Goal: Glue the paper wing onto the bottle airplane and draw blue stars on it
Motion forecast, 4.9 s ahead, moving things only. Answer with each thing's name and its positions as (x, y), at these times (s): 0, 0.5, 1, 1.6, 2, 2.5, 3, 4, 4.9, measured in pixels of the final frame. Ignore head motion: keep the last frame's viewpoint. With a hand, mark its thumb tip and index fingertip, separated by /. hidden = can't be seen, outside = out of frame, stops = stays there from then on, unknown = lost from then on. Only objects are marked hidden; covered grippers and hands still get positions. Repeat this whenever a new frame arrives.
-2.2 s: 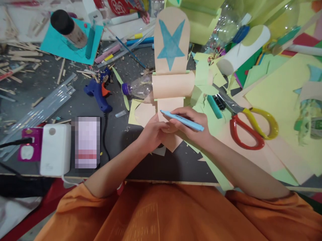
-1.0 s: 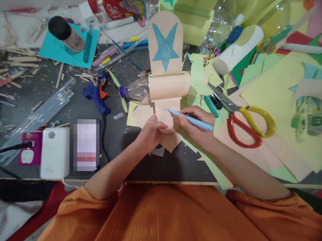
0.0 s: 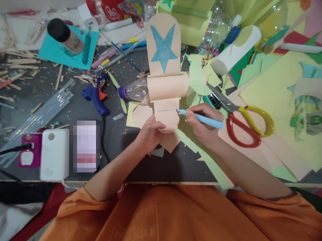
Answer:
light blue marker: (201, 118) (202, 120) (200, 120) (200, 121) (195, 127) (188, 135) (194, 125) (187, 118) (185, 133)
left hand: (170, 127)/(171, 102) (169, 127)/(172, 102) (168, 127)/(170, 102) (168, 127)/(171, 104) (166, 128)/(172, 108) (160, 114)/(172, 115) (162, 115)/(173, 113) stops
right hand: (187, 112)/(187, 120) (189, 116)/(186, 114) (187, 116)/(184, 117) (186, 117)/(183, 118) (181, 124)/(177, 126) (174, 132)/(171, 135) (180, 124)/(178, 123) (179, 119)/(170, 115) (175, 133)/(168, 136)

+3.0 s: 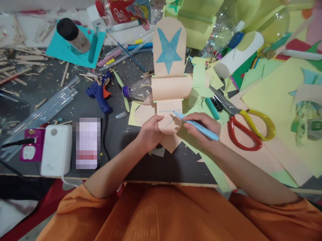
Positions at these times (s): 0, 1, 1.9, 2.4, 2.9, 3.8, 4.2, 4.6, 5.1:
light blue marker: (196, 125) (189, 118) (187, 133) (187, 136) (196, 119) (190, 117) (192, 119) (195, 122) (198, 126)
right hand: (182, 124)/(179, 123) (181, 120)/(172, 115) (177, 133)/(169, 135) (177, 135)/(169, 138) (189, 120)/(183, 114) (183, 117)/(178, 114) (184, 118)/(181, 118) (187, 118)/(183, 123) (190, 121)/(188, 130)

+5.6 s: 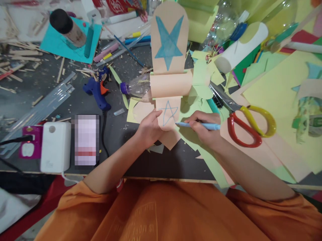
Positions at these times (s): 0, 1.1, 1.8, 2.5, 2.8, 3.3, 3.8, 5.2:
light blue marker: (198, 125) (181, 117) (184, 120) (190, 124) (194, 125) (197, 126) (200, 126) (192, 108)
left hand: (164, 109)/(171, 110) (166, 120)/(170, 113) stops
right hand: (190, 121)/(189, 131) (173, 119)/(168, 117) (176, 119)/(172, 120) (182, 120)/(179, 126) (185, 120)/(184, 129) (189, 119)/(190, 131) (192, 120)/(191, 131) (180, 108)/(179, 106)

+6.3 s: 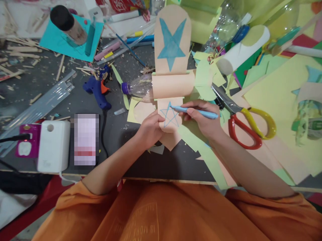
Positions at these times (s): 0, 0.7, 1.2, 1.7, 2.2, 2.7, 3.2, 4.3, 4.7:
light blue marker: (195, 111) (196, 113) (197, 112) (198, 110) (188, 112) (184, 114) (184, 114) stops
right hand: (182, 110)/(182, 110) (184, 111)/(182, 111) (185, 111)/(184, 110) (186, 107)/(185, 108) (181, 114)/(175, 110) (175, 117)/(172, 114) (176, 117)/(172, 114) (178, 116)/(174, 115) (178, 114)/(174, 113)

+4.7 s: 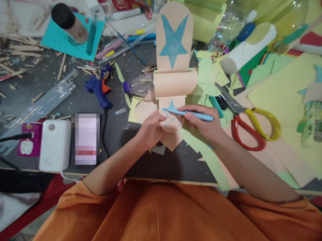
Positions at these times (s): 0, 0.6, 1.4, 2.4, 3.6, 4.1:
light blue marker: (189, 114) (189, 114) (191, 115) (193, 115) (193, 114) (203, 110)
right hand: (180, 114)/(176, 113) (181, 114)/(177, 114) (182, 115)/(177, 116) (185, 113)/(180, 115) (185, 113)/(181, 112) (197, 108)/(190, 107)

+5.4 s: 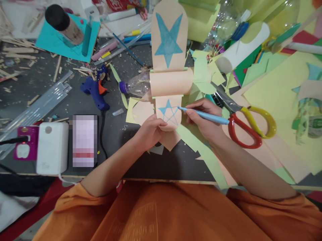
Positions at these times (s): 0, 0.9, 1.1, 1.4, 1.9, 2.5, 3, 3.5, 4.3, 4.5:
light blue marker: (203, 115) (199, 119) (202, 115) (200, 118) (198, 119) (199, 116) (197, 117) (197, 117) (199, 115) (193, 114)
right hand: (182, 110)/(187, 112) (177, 116)/(182, 118) (181, 111)/(184, 112) (180, 114)/(182, 114) (178, 115)/(180, 115) (179, 114)/(180, 114) (178, 114)/(179, 113) (178, 113)/(179, 113) (182, 113)/(181, 111) (184, 112)/(176, 110)

